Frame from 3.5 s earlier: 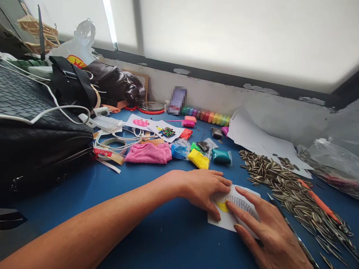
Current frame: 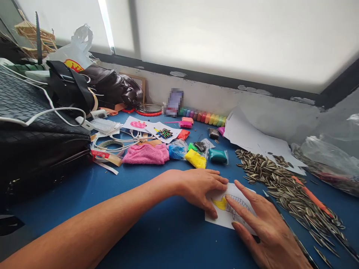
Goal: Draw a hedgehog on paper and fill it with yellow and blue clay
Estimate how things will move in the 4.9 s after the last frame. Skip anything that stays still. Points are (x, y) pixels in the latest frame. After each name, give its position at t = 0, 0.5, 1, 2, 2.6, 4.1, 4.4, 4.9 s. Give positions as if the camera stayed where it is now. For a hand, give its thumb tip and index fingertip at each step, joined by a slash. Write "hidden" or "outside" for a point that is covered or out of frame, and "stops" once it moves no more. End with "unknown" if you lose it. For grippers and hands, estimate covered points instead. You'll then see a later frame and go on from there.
left hand: (216, 220)/(225, 197) (212, 198)/(227, 183) (213, 188)/(213, 184) (217, 186)/(217, 184) (217, 188)/(216, 186) (211, 214)/(226, 195) stops
right hand: (234, 221)/(226, 199) (230, 221)/(222, 200) (235, 218)/(226, 197) (258, 204)/(249, 186) (242, 224)/(230, 218) (240, 223)/(225, 207) (234, 229)/(222, 210) (228, 228)/(217, 206)

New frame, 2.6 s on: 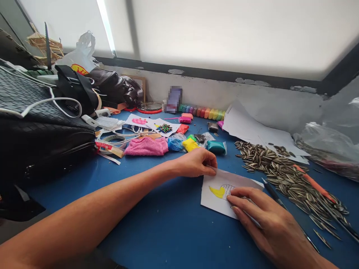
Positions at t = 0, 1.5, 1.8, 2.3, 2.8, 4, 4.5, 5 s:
left hand: (215, 175)/(214, 174) (209, 198)/(223, 182) (208, 199)/(223, 183) (208, 199)/(223, 181) (208, 203)/(221, 183) stops
right hand: (238, 206)/(227, 201) (236, 205)/(222, 191) (230, 210)/(219, 194) (225, 210)/(214, 190) (219, 213)/(209, 189) (225, 212)/(216, 191) (229, 214)/(218, 196) (230, 216)/(219, 198)

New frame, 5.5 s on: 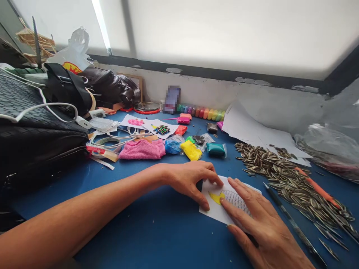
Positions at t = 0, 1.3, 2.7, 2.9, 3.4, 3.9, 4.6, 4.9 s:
left hand: (208, 212)/(223, 189) (212, 184)/(215, 179) (213, 181)/(226, 176) (213, 181)/(225, 177) (211, 181)/(223, 177) (211, 182)/(222, 178) (215, 182)/(221, 182) (213, 178)/(221, 177)
right hand: (230, 222)/(221, 199) (235, 216)/(229, 187) (230, 210)/(220, 194) (231, 212)/(221, 193) (233, 213)/(221, 196) (233, 217)/(220, 199) (232, 218)/(221, 198) (244, 209)/(235, 182)

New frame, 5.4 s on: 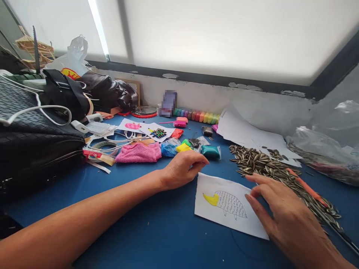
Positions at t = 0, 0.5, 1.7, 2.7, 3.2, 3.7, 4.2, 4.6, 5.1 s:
bag of yellow clay: (183, 149) (183, 149) (183, 149) (191, 153) (205, 160) (198, 159) (191, 154) (185, 151) (185, 151)
left hand: (203, 164)/(209, 167) (210, 181)/(209, 178) (212, 171)/(214, 175) (197, 159)/(193, 151) (217, 156)/(207, 160) (205, 156)/(197, 159) (200, 155)/(206, 147) (208, 174)/(207, 174) (204, 166)/(205, 170)
right hand: (250, 196)/(249, 194) (250, 195)/(250, 199) (249, 194)/(245, 195) (246, 212)/(238, 218) unknown

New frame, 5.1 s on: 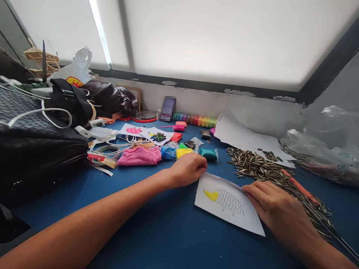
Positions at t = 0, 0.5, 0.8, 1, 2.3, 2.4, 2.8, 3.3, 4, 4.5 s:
bag of teal clay: (208, 154) (208, 154) (208, 154) (210, 153) (214, 184) (214, 188) (228, 215) (228, 200) (222, 199) (204, 166)
left hand: (201, 168)/(203, 172) (193, 159)/(199, 152) (204, 160)/(211, 148) (207, 157)/(211, 148) (226, 186)/(229, 181) (229, 193)/(230, 189) (241, 263)/(244, 207) (243, 197)/(237, 199) (234, 195)/(237, 189) (215, 155)/(209, 159)
right hand: (248, 191)/(242, 192) (249, 192)/(244, 194) (253, 191)/(245, 185) (265, 192)/(246, 181) unknown

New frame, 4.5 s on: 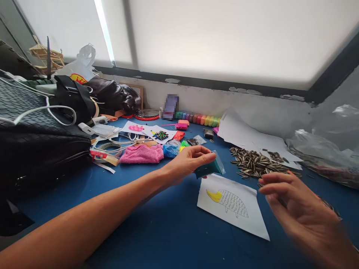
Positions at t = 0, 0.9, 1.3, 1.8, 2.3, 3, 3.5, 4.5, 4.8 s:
bag of teal clay: (209, 166) (204, 171) (219, 194) (230, 194) (214, 159) (212, 155) stops
left hand: (220, 154)/(213, 159) (218, 156)/(210, 162) (238, 180)/(233, 186) (240, 213)/(239, 196) (214, 167)/(214, 152) (211, 157)/(213, 148) (210, 173)/(211, 177) (205, 174)/(212, 178) (208, 175)/(213, 175)
right hand: (269, 193)/(265, 195) (276, 187)/(274, 185) (237, 202)/(237, 216) (242, 203)/(249, 225) (256, 194)/(249, 191) (264, 186)/(258, 188) (253, 191)/(246, 184) (256, 194)/(245, 190) (240, 208)/(233, 200)

